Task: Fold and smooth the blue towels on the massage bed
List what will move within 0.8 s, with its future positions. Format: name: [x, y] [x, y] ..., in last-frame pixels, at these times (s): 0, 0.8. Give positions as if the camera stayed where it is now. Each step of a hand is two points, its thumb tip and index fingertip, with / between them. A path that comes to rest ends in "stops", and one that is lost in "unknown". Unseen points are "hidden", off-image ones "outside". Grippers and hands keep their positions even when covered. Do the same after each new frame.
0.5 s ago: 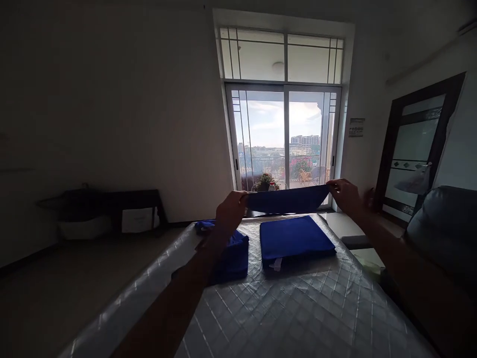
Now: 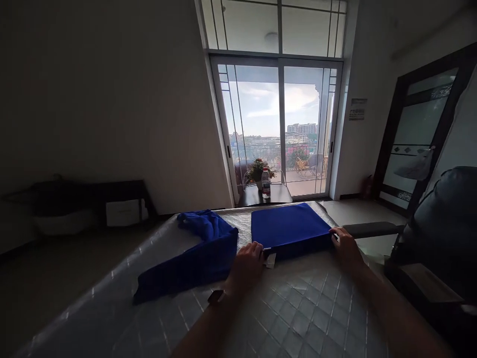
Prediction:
left hand: [260, 253]/[262, 253] [269, 263]/[276, 246]
right hand: [333, 237]/[328, 234] [321, 248]/[313, 234]

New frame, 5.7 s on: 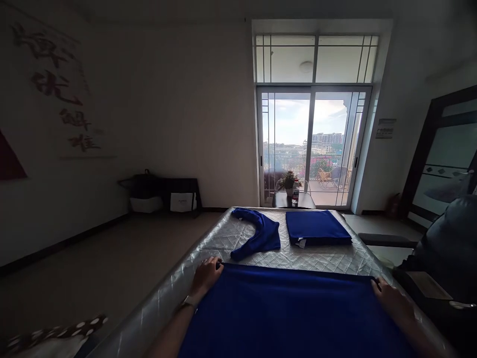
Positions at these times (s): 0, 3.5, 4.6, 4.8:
large blue towel: [298, 313] [286, 322] stops
left hand: [220, 264]/[222, 263] [216, 331]/[217, 306] [219, 281]/[220, 267] [220, 279]/[218, 267]

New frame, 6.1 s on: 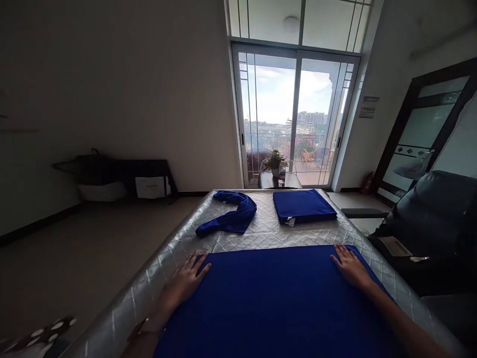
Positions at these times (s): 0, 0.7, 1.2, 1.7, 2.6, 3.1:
right hand: [333, 258]/[335, 246] [347, 256]/[350, 245] [276, 269]/[278, 253] [313, 261]/[315, 248] [310, 271]/[311, 256] [309, 305]/[309, 278]

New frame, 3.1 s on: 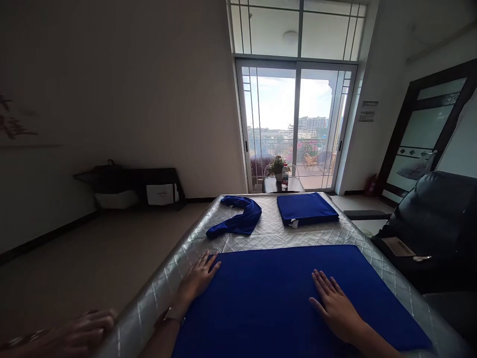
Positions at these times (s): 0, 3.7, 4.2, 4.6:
left hand: [218, 264]/[216, 253] [268, 272]/[267, 257] [226, 266]/[223, 253] [230, 261]/[228, 247]

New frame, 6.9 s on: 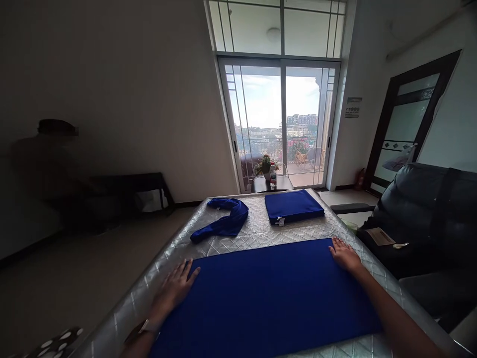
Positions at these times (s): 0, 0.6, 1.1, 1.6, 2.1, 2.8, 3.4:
right hand: [325, 247]/[328, 238] [257, 268]/[261, 253] [331, 249]/[333, 238] [330, 249]/[333, 239] [331, 249]/[333, 238] [276, 277]/[276, 261] [334, 279]/[336, 262]

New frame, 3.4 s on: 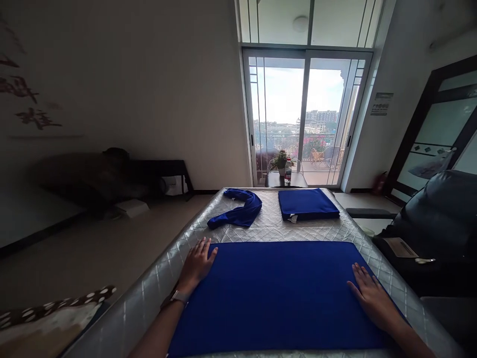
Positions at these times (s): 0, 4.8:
large blue towel: [285, 288] [277, 279]
right hand: [346, 284]/[348, 267] [346, 240]/[349, 239]

